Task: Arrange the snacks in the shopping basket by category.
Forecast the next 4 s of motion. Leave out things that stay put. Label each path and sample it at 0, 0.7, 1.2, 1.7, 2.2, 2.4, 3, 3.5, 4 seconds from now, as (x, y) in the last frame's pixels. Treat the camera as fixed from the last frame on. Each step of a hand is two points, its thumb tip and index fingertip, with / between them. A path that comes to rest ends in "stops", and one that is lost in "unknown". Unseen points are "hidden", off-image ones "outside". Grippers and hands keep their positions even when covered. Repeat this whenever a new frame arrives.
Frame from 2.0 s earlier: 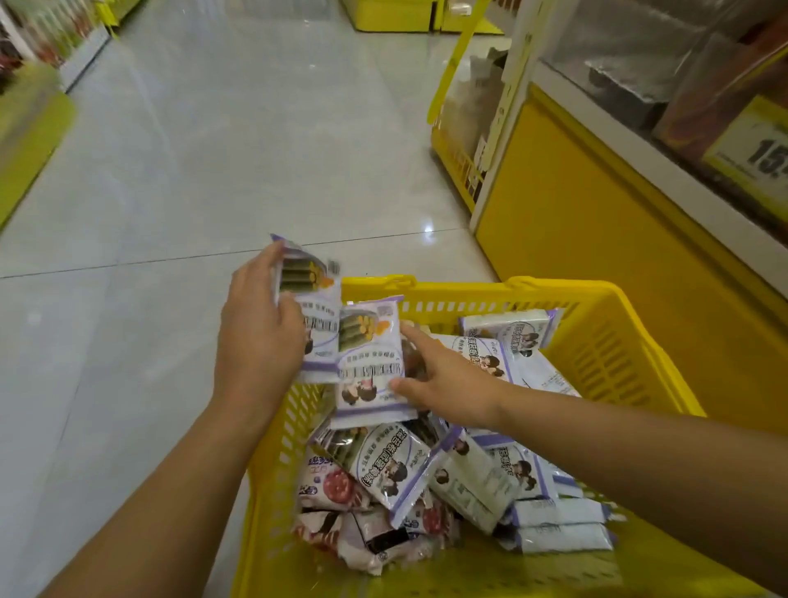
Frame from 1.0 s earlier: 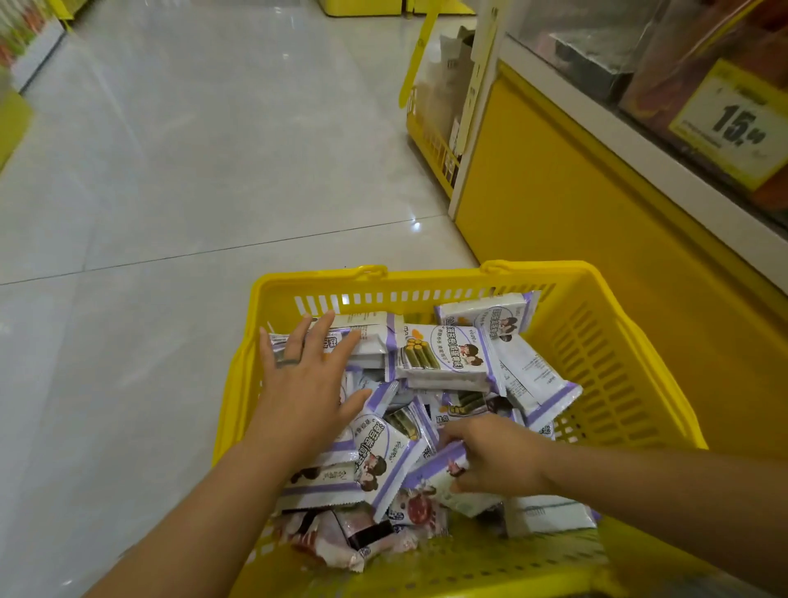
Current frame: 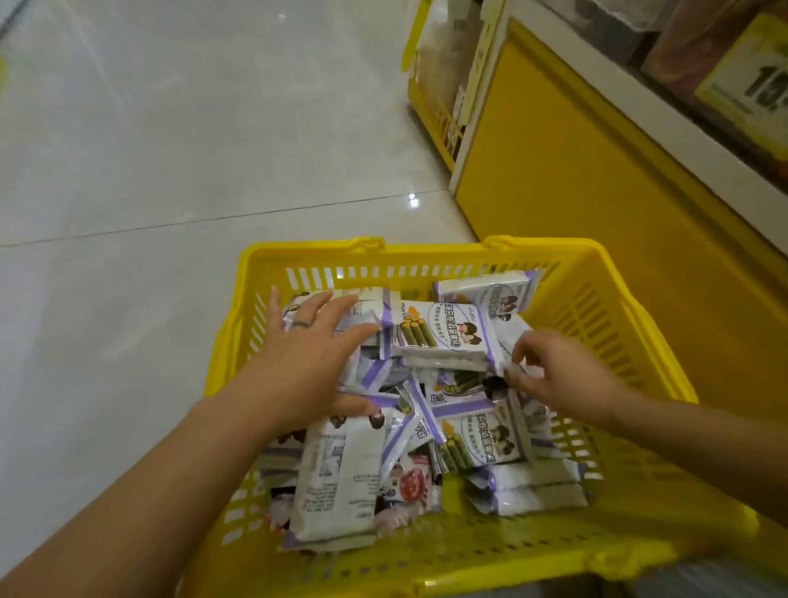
purple and white seaweed roll packet: (517, 349) (560, 360) (494, 484) stops
purple and white seaweed roll packet: (478, 434) (478, 434) (478, 434) (483, 435) (563, 471) (571, 479) (577, 482) (575, 471) (469, 269)
left hand: (384, 404)/(381, 315) (425, 425)/(436, 356) (457, 444)/(476, 418) (442, 447)/(456, 418) (519, 450)/(528, 417) (548, 500)/(549, 459) (540, 491)/(554, 452) (536, 481)/(551, 447) (419, 236)/(434, 222)
right hand: (506, 375)/(507, 360) (550, 358)/(554, 333) (522, 469)/(488, 444) (493, 416)/(493, 396) (626, 467)/(599, 471) (617, 499)/(581, 476) (522, 389)/(516, 326) (537, 400)/(531, 376) (488, 265)/(480, 263)

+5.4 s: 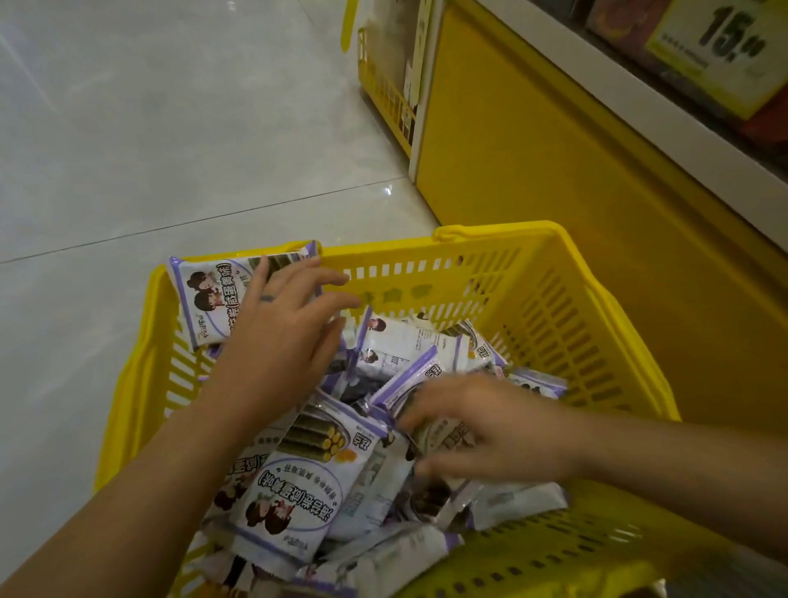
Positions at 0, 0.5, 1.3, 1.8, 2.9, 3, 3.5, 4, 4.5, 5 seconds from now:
purple and white seaweed roll packet: (425, 413) (427, 423) (232, 536) stops
bunch of pink cookie packets: hidden hidden hidden hidden hidden hidden (461, 353) (457, 363) (456, 354) (480, 342)
left hand: (335, 325)/(353, 307) (333, 328)/(348, 312) (363, 364)/(374, 329) (381, 365)/(395, 329) (327, 307)/(330, 291) (330, 323)/(335, 301) (335, 295)/(343, 281) (322, 302)/(331, 290) (318, 308)/(327, 300) (315, 306)/(329, 299)
right hand: (406, 461)/(382, 414) (419, 404)/(416, 357) (419, 385)/(408, 379) (458, 353)/(468, 358) (323, 344)/(300, 333) (388, 346)/(374, 339) (464, 404)/(449, 344) (450, 376)/(451, 341) (440, 383)/(443, 346) (484, 346)/(480, 313)

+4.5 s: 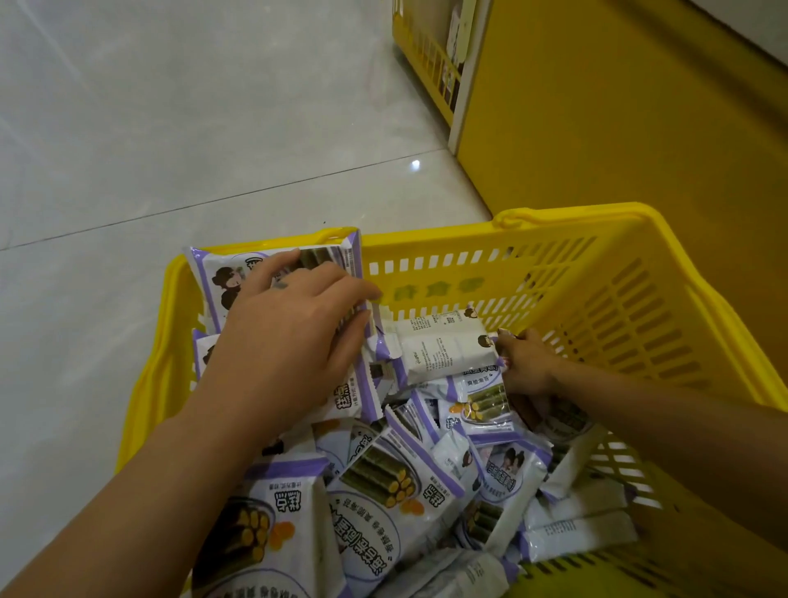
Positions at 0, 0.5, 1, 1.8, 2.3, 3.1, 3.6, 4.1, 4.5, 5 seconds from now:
bunch of pink cookie packets: (502, 351) (537, 344) (321, 335) (281, 328) (205, 343) (200, 346) (199, 339) (187, 341) (267, 346) (267, 346)
bunch of pink cookie packets: hidden hidden hidden hidden (515, 355) (512, 375) (517, 369) (567, 320) (369, 401) (374, 496)
left hand: (359, 311)/(369, 299) (356, 310)/(372, 299) (356, 409)/(334, 260) (305, 392)/(284, 286) (360, 350)/(343, 343) (362, 340)/(340, 341) (364, 341)/(340, 342) (352, 376)/(349, 339) (331, 592)/(318, 451) outside/(323, 497)
right hand: (484, 383)/(487, 341) (542, 348)/(538, 309) (322, 365)/(303, 297) (383, 341)/(352, 288) (520, 383)/(517, 318) (515, 422)/(507, 394) (514, 406)/(522, 399) (596, 337)/(653, 342) (352, 508)/(339, 477) outside/(334, 462)

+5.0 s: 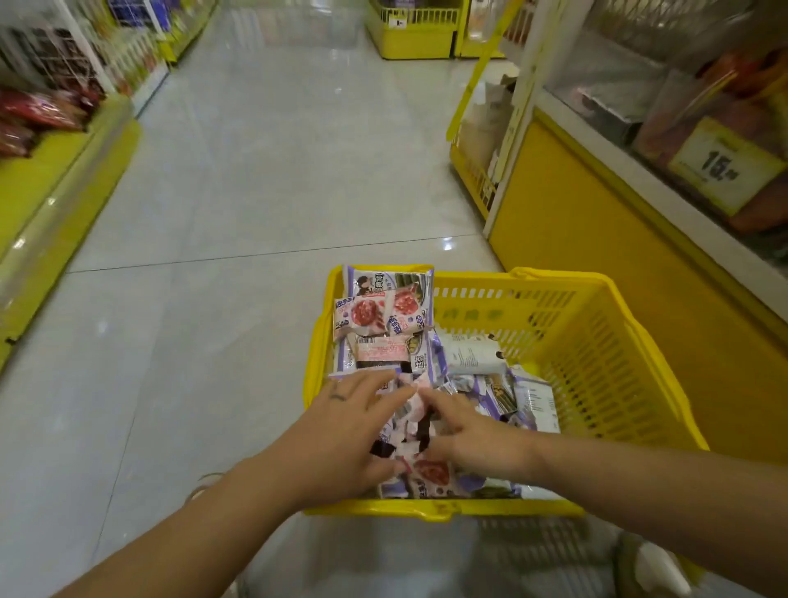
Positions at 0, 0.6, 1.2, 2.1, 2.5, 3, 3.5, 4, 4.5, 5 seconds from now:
pair of purple and white seaweed roll packets: (533, 404) (533, 404) (536, 414) (542, 351) (532, 306) (517, 297) (518, 310) (521, 307) (536, 370) (540, 411)
bunch of pink cookie packets: (416, 444) (435, 503) stops
pink cookie packet with black stripe: hidden hidden hidden (545, 378) (545, 378) (514, 418) (513, 424) (523, 421) (628, 400) (621, 399)
left hand: (407, 456)/(418, 370) (510, 405)/(517, 381) (537, 451)/(507, 433) (530, 327)/(521, 334) (537, 314)/(526, 287) (519, 313)/(503, 266) (519, 326)/(502, 276) (521, 327)/(512, 281) (540, 369)/(506, 347) (548, 421)/(512, 378)
right hand: (416, 447)/(411, 382) (546, 390)/(524, 372) (540, 405)/(518, 368) (562, 352)/(547, 335) (540, 316)/(534, 300) (524, 426)/(524, 427) (515, 437)/(521, 409) (515, 417)/(525, 417) (605, 397)/(625, 394) (611, 403)/(608, 386)

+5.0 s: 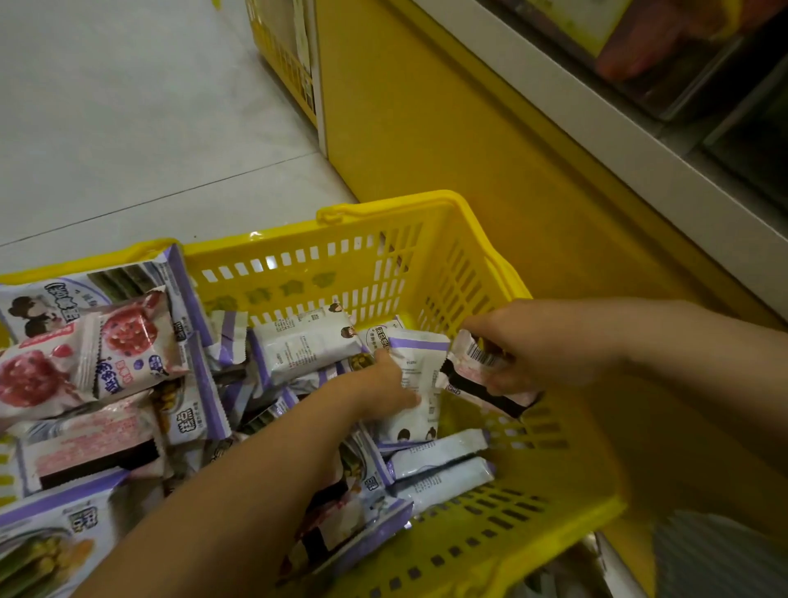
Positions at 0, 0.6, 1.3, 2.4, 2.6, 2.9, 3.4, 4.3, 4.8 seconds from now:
pair of purple and white seaweed roll packets: (410, 385) (444, 414) (433, 438) (407, 440) stops
pink cookie packet with black stripe: (486, 376) (485, 378) (474, 368) (268, 257) (285, 285) hidden hidden hidden hidden
purple and white seaweed roll packet: (379, 338) (379, 338) (379, 338) (368, 369) (374, 383) (386, 395) (376, 407) (392, 409) (392, 409)
purple and white seaweed roll packet: hidden hidden hidden hidden hidden (343, 473) (332, 469) (368, 322) (422, 365)
left hand: (420, 396)/(375, 346) (418, 423)/(424, 384) (439, 432)/(436, 394) (281, 255)/(275, 218) (296, 282)/(297, 212) (281, 445)/(304, 418) (309, 439)/(321, 414) (387, 312)/(380, 287) (411, 373)/(413, 344)
right hand: (475, 384)/(470, 358) (476, 384)/(463, 350) (461, 374)/(451, 341) (379, 383)/(367, 334) (386, 390)/(383, 358) (392, 394)/(392, 384) (395, 402)/(390, 396) (399, 436)/(390, 378) (400, 436)/(391, 386)

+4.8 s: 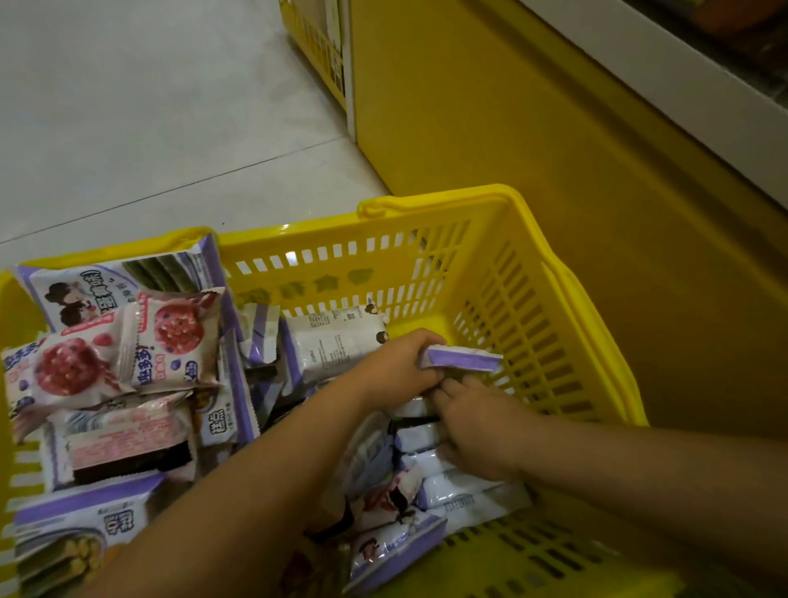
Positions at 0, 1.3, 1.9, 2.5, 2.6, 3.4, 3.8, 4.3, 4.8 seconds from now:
purple and white seaweed roll packet: (121, 281) (121, 281) (121, 281) (121, 281) (121, 281) (121, 281) (121, 281) (142, 273) (126, 267)
purple and white seaweed roll packet: (335, 342) (335, 342) (342, 340) (405, 330) (425, 342) (421, 349) (427, 356) hidden hidden
bunch of pink cookie packets: (119, 356) (119, 356) (119, 356) (119, 356) (119, 356) (119, 356) (119, 356) (119, 356) (165, 366)
purple and white seaweed roll packet: (458, 364) (435, 383) (422, 386) (422, 386) (422, 386) (422, 386) (422, 386) hidden hidden
left hand: (443, 370)/(444, 340) (425, 391)/(423, 355) (395, 342)/(398, 309) (415, 355)/(387, 300) (418, 332)/(407, 328) (425, 351)/(432, 326) (405, 326)/(419, 292) (157, 371)/(166, 271) (166, 403)/(178, 313)
right hand: (431, 437)/(420, 383) (462, 385)/(448, 378) (447, 395)/(422, 371) (461, 394)/(443, 380) (468, 401)/(449, 386) (454, 369)/(426, 336) (421, 343)/(408, 319) (187, 272)/(204, 283) (186, 231)/(205, 241)

